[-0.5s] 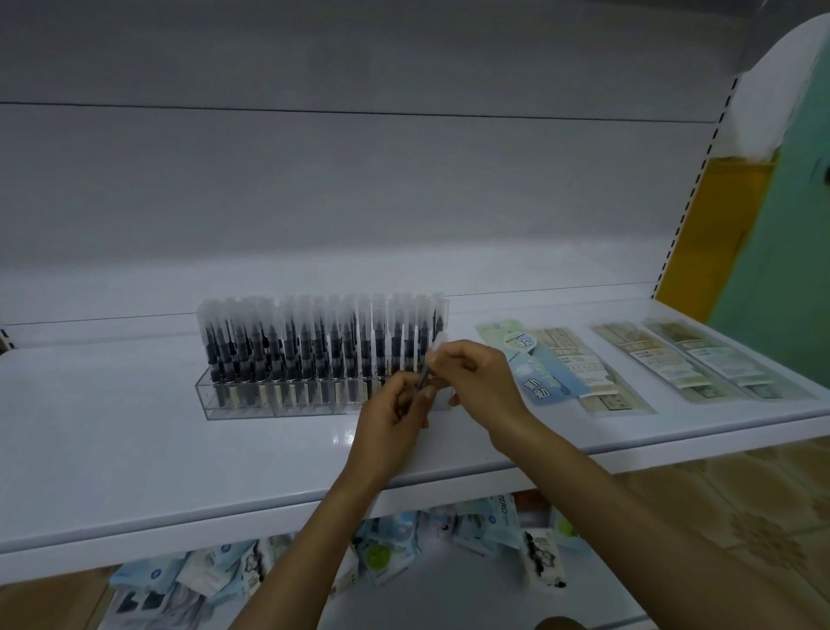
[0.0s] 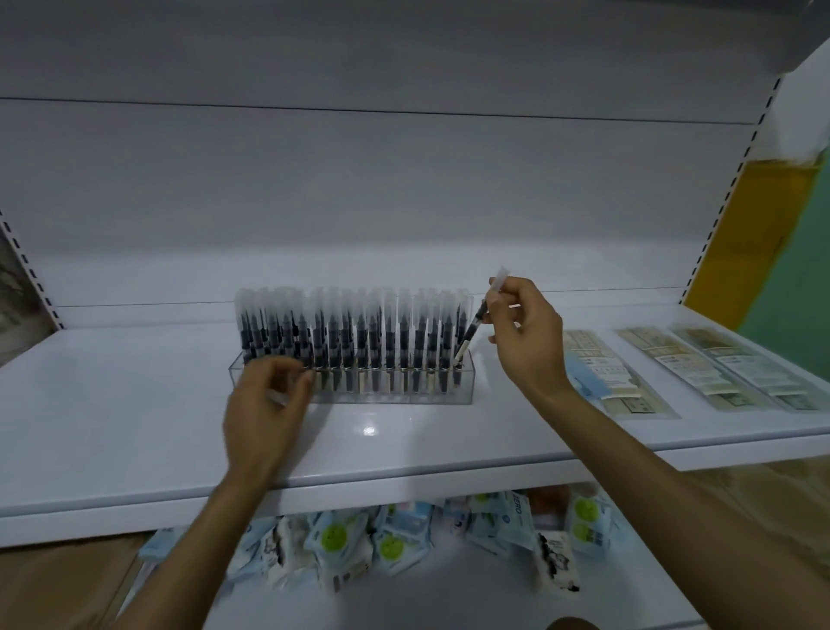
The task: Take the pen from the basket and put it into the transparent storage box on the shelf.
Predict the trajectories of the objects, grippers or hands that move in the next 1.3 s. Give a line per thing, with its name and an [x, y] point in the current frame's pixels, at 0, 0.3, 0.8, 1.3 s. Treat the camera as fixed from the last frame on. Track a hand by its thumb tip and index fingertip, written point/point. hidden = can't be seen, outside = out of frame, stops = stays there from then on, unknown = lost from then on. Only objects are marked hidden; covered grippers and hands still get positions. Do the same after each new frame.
black pen with translucent cap: [481, 316] [468, 334] stops
left hand: [310, 372]/[302, 366] [282, 388]/[236, 360] [269, 399]/[240, 384] [281, 407]/[227, 368]
right hand: [495, 288]/[490, 286] [477, 306]/[477, 299] [470, 330]/[470, 321] [468, 338]/[476, 325]

